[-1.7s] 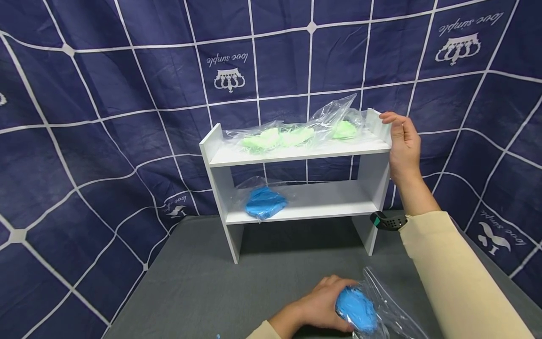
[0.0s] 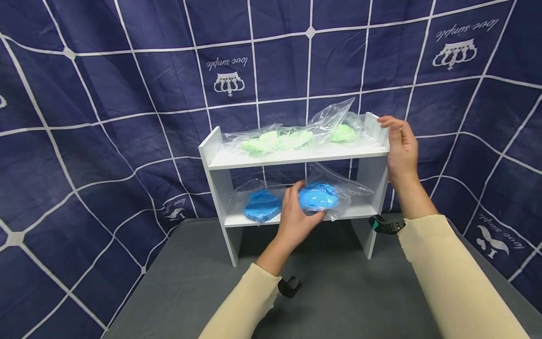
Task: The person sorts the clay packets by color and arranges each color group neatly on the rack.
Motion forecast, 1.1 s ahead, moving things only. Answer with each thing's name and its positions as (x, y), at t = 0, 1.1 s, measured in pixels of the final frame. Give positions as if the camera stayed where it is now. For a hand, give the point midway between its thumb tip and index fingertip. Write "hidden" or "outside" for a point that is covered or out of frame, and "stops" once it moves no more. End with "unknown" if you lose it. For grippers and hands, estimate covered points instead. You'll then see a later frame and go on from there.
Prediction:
left hand: (313, 197) (326, 198)

